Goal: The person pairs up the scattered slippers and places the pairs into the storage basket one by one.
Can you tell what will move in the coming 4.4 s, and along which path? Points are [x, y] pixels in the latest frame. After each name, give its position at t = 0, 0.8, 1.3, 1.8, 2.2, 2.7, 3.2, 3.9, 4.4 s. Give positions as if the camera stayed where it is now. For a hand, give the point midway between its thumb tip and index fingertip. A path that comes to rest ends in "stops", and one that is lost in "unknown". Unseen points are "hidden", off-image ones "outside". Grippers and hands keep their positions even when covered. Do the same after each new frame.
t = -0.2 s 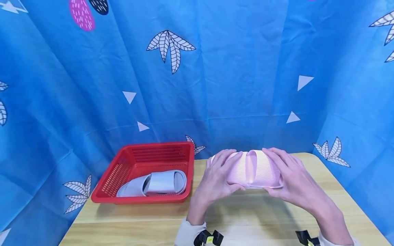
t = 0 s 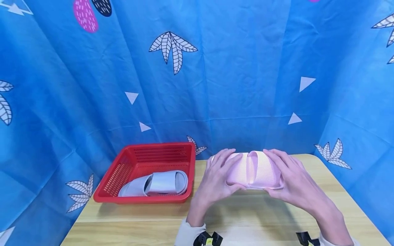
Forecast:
nested pair of pink slippers: [249, 170] [249, 170] [248, 171] [247, 170] [248, 170] [246, 171] [243, 172] [223, 169] [203, 161]
left hand: [241, 172] [221, 176] [203, 178] [187, 183] [173, 188] [158, 193] [145, 197] stops
right hand: [264, 172] [264, 173] [263, 173] [265, 173] [265, 173] [263, 174] [260, 174] [238, 170] [216, 160]

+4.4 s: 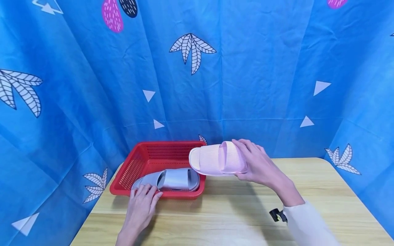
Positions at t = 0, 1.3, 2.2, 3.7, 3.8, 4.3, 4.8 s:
nested pair of pink slippers: [219, 159] [179, 154] [168, 159] [172, 161] stops
left hand: [157, 194] [158, 193] [157, 194] [157, 194] [157, 193] [156, 187] [157, 181]
right hand: [231, 159] [186, 152] [172, 156] [182, 163] [184, 164] [195, 167] [212, 169]

